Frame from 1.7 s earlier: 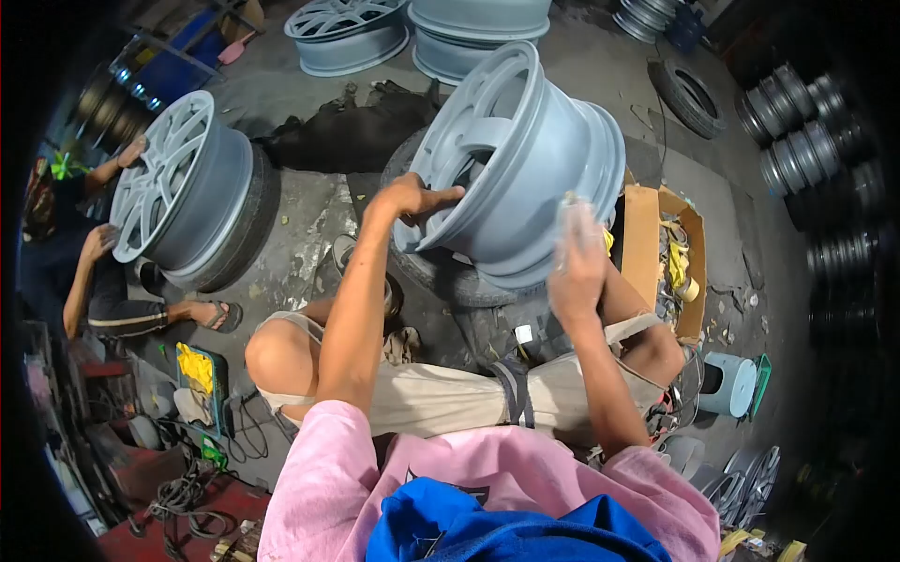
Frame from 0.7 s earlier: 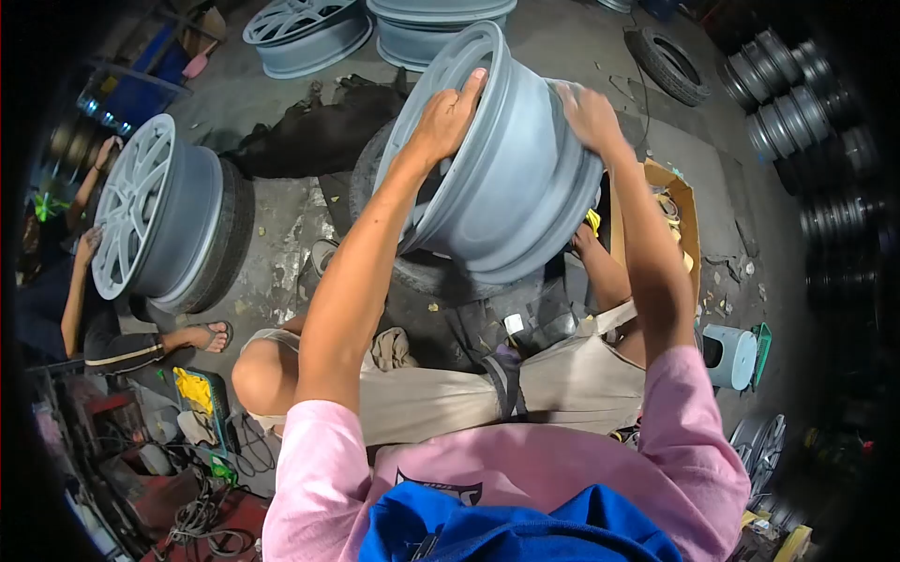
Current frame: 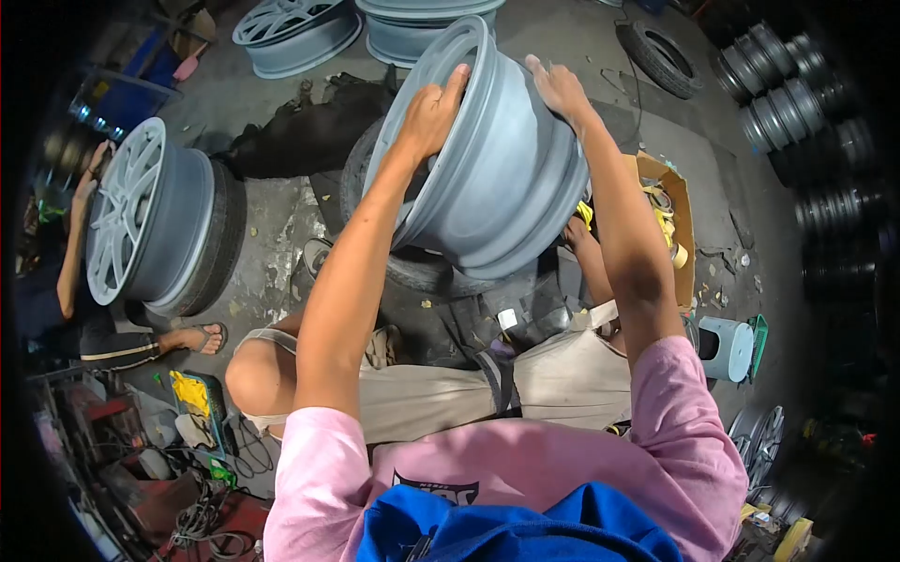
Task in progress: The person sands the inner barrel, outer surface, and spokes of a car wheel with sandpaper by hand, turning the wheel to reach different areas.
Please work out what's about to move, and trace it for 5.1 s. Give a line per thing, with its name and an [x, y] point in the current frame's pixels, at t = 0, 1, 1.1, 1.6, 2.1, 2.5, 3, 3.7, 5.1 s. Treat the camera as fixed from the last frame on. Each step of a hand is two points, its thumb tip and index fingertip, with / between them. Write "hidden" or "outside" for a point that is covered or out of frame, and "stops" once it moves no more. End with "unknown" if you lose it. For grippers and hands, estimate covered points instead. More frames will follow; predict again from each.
piece of grey sandpaper: [505, 165] [545, 218] [559, 217] [540, 67] [572, 157] [566, 90] [569, 179] [550, 219] hidden
left hand: [461, 67]/[444, 118] [465, 75]/[450, 121] [462, 73]/[448, 122] [467, 76]/[453, 121] [467, 78]/[451, 122] [466, 80]/[455, 115] [468, 83]/[456, 113] [467, 85]/[458, 107] [462, 73]/[447, 108]
right hand: [531, 62]/[541, 73] [540, 247]/[549, 213] [536, 245]/[546, 212] [537, 53]/[538, 67] [569, 187]/[568, 155] [557, 95]/[566, 88] [566, 209]/[563, 179] [547, 251]/[540, 225] [502, 43]/[497, 40]

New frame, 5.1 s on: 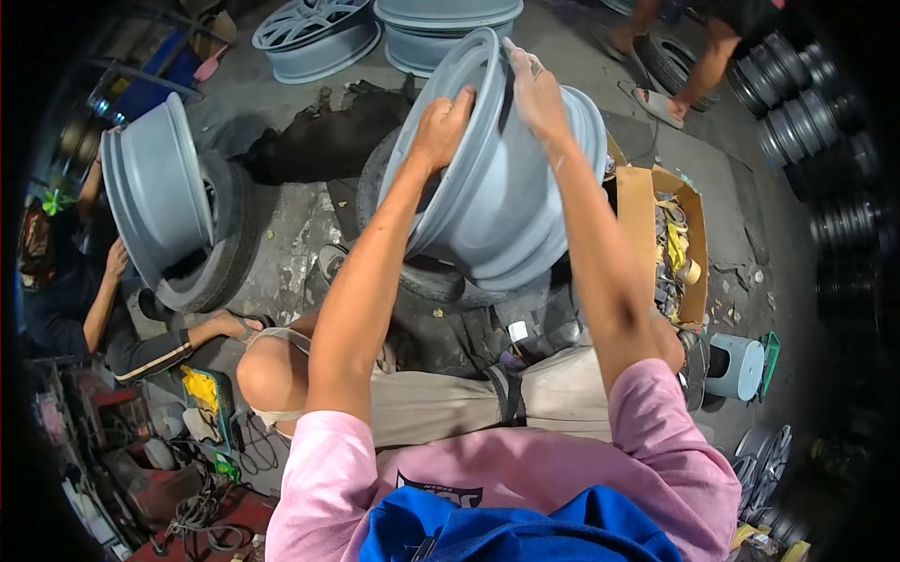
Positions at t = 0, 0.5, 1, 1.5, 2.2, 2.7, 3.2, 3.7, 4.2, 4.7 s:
light grey six-spoke wheel rim: [498, 166] [494, 166] [488, 163] [497, 158] [479, 170] [477, 169] [482, 162] [486, 166] [499, 167] [493, 169]
piece of grey sandpaper: hidden hidden hidden [436, 179] [451, 151] [446, 144] [414, 222] [514, 160] [586, 123] [581, 119]
left hand: [474, 87]/[460, 121] [472, 94]/[474, 113] [475, 104]/[472, 116] [437, 70]/[467, 108] [408, 263]/[392, 244] [388, 281]/[375, 249] [387, 279]/[370, 249] [395, 275]/[383, 258] [400, 266]/[389, 257] [413, 241]/[388, 232]
right hand: [514, 57]/[510, 54] [513, 68]/[508, 55] [486, 85]/[485, 58] [431, 232]/[423, 202] [449, 192]/[438, 159] [452, 201]/[435, 171] [444, 254]/[412, 242] [503, 134]/[503, 110] [580, 126]/[580, 112] [570, 152]/[569, 130]

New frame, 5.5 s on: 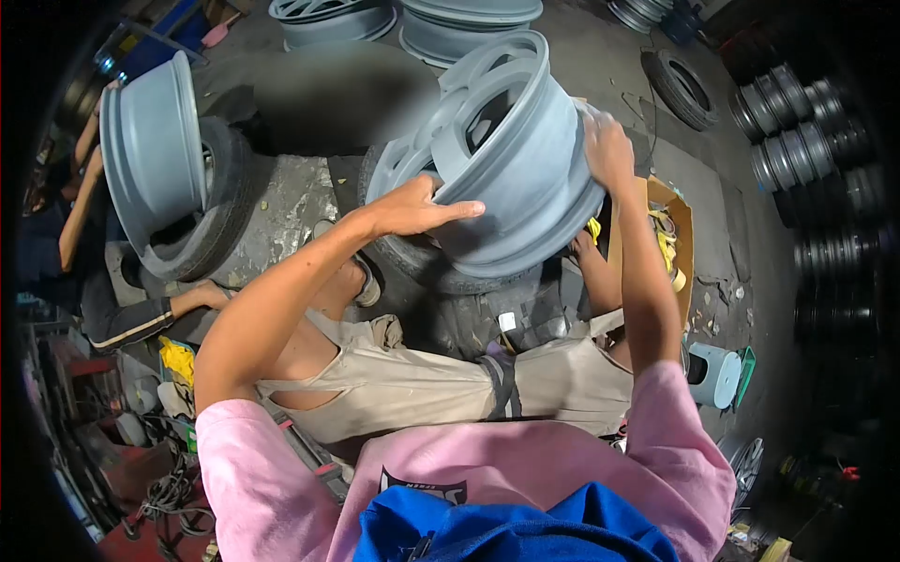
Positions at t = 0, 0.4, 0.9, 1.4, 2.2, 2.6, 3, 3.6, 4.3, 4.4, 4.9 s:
light grey six-spoke wheel rim: [501, 157] [501, 153] [483, 142] [473, 161] [493, 154] [506, 155] [514, 154] [490, 152] [505, 140] stops
piece of grey sandpaper: [591, 115] [512, 244] [584, 97] [575, 204] [520, 281] [525, 279] [543, 244] [577, 173] [520, 207] [524, 208] [546, 211]
left hand: [480, 213]/[459, 202] [463, 225]/[415, 223] [456, 207]/[395, 225] [443, 218]/[394, 227] [388, 165]/[385, 137] [391, 151]/[399, 133] [404, 175]/[398, 149] [401, 186]/[384, 168] [461, 126]/[445, 123] [487, 128]/[469, 125] [528, 109]/[499, 142]
right hand: [589, 118]/[589, 114] [512, 278]/[507, 248] [577, 84]/[582, 100] [580, 210]/[590, 211] [498, 276]/[490, 278] [492, 267]/[485, 275] [562, 244]/[550, 245] [558, 204]/[574, 175] [506, 247]/[510, 212] [550, 173]/[559, 142] [534, 240]/[540, 207]

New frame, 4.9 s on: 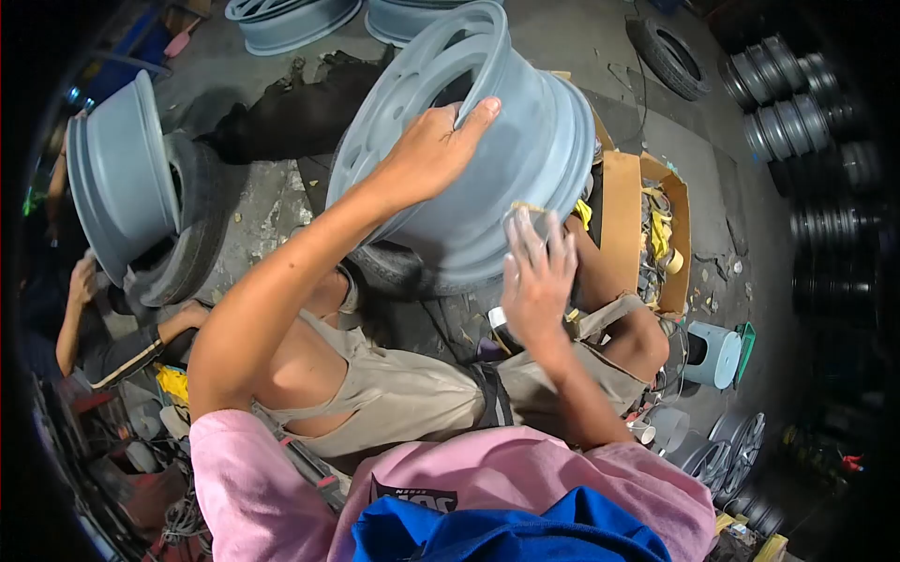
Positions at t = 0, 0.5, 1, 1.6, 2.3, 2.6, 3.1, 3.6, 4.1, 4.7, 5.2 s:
light grey six-spoke wheel rim: [470, 146] [452, 121] [455, 138] [442, 157] [416, 153] [428, 137] [412, 171] [453, 171] [488, 145] [476, 130] [473, 130]
piece of grey sandpaper: [529, 216] [512, 195] [494, 173] [573, 168] [588, 84] [551, 68] [573, 172] [538, 148] [487, 119] [480, 124] [483, 23]
left hand: [499, 104]/[468, 143] [493, 103]/[456, 146] [480, 97]/[444, 149] [486, 102]/[449, 151] [473, 116]/[446, 149] [476, 117]/[448, 145] [470, 118]/[442, 151] [437, 140]/[442, 124] [431, 143]/[428, 134] [434, 165]/[431, 140] [425, 167]/[427, 141]
right hand: [516, 250]/[522, 213] [507, 49]/[507, 67] [488, 213]/[483, 176] [560, 191]/[565, 161] [577, 86]/[583, 83] [526, 51]/[535, 78] [554, 184]/[570, 152] [528, 297]/[533, 268] [456, 172]/[465, 127] [460, 167]/[466, 124] [489, 62]/[478, 32]

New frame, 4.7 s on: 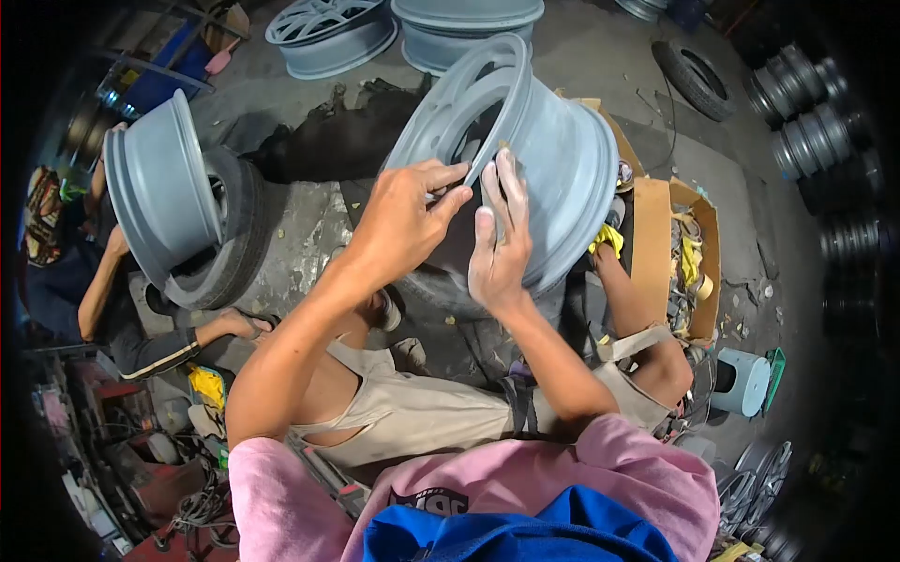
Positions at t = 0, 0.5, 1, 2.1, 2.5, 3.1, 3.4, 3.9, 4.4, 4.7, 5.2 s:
light grey six-spoke wheel rim: [503, 163] [500, 163] [482, 174] [461, 192] [458, 191] [481, 181] [484, 185] [466, 188] [480, 192] [481, 187] [467, 188]
piece of grey sandpaper: [506, 157] [505, 63] [513, 27] [459, 133] [478, 92] [519, 111] [546, 66] [530, 145] [453, 267] [576, 194] [589, 101]
left hand: [466, 195]/[463, 172] [458, 197]/[460, 173] [429, 186]/[438, 178] [347, 174]/[352, 169] [348, 182]/[351, 179] [410, 260]/[403, 250] [425, 253]/[407, 245] [422, 246]/[404, 242] [424, 249]/[396, 249] [427, 246]/[403, 244] [425, 248]/[405, 253]
right hand: [489, 198]/[494, 158] [512, 101]/[502, 71] [521, 18]/[506, 36] [461, 190]/[444, 153] [472, 151]/[465, 109] [517, 139]/[517, 106] [541, 53]/[545, 74] [519, 173]/[525, 137] [463, 304]/[449, 274] [563, 225]/[564, 192] [579, 89]/[592, 111]

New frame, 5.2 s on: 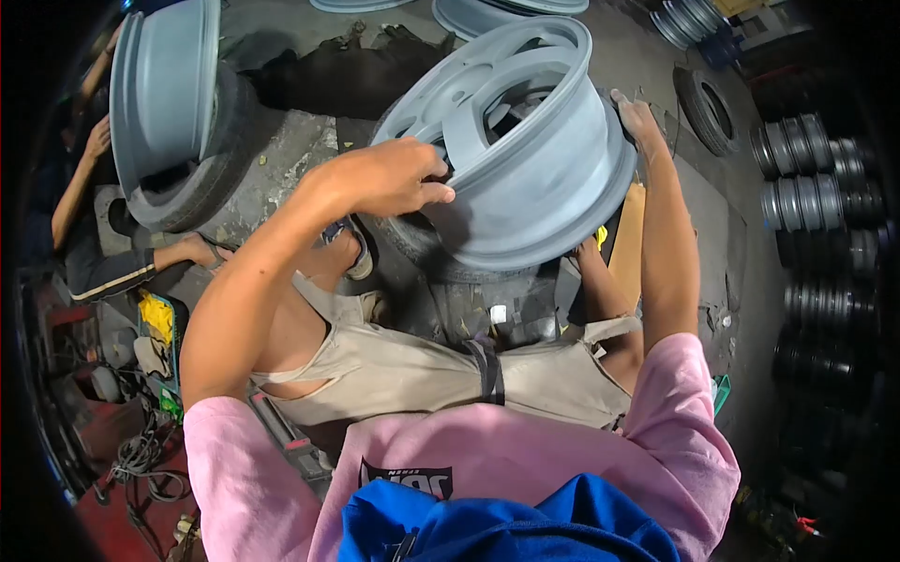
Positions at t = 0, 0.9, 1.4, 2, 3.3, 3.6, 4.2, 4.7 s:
light grey six-spoke wheel rim: [509, 143] [519, 169] [541, 173] [543, 171] [522, 168] [523, 183] [509, 181] [522, 193]
piece of grey sandpaper: [619, 101] [599, 269] [661, 206] [670, 207] [650, 231] [675, 266] [636, 322] [615, 323]
left hand: [450, 192]/[424, 193] [516, 149]/[482, 150] [602, 196]/[576, 196] [425, 132]/[397, 135] [448, 109]/[439, 92] [484, 255]/[468, 211] [499, 293]/[465, 239] [502, 294]/[497, 262]
right hand: [615, 88]/[618, 111] [604, 266]/[601, 257] [675, 184]/[645, 182] [656, 191]/[646, 188] [672, 235]/[655, 234] [695, 276]/[679, 267] [664, 329]/[658, 316] [639, 329]/[636, 319]

